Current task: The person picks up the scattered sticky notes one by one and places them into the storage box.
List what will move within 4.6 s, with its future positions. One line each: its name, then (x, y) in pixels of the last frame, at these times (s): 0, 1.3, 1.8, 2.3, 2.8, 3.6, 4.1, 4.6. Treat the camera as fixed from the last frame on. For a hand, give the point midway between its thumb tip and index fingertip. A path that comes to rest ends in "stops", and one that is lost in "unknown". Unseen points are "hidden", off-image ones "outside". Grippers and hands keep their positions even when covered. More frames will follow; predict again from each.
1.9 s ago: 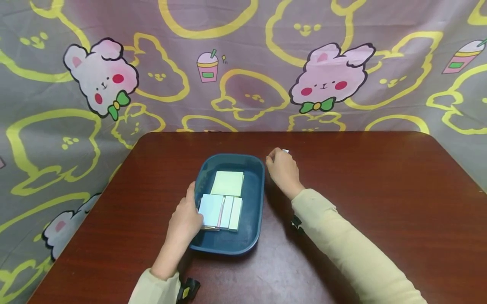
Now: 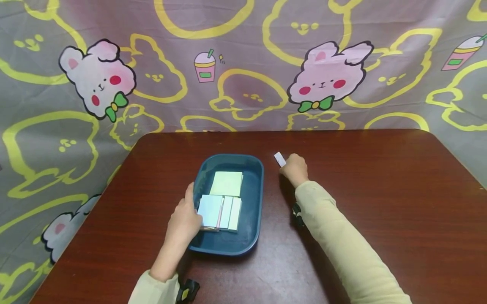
narrow white sticky note pad: (281, 160) (281, 154) (269, 164) (252, 179) (245, 201) (245, 216) (244, 220) hidden
right hand: (285, 170) (281, 155) (268, 157) (252, 171) (241, 193) (242, 202) (242, 202) unknown

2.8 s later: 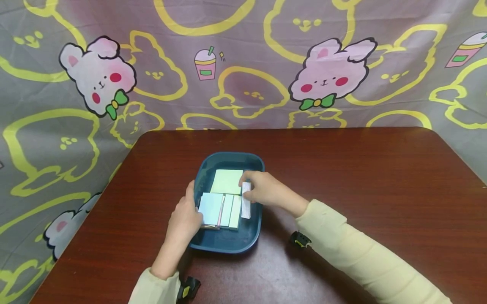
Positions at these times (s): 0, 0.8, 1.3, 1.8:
narrow white sticky note pad: (246, 200) (245, 215) (245, 219) hidden

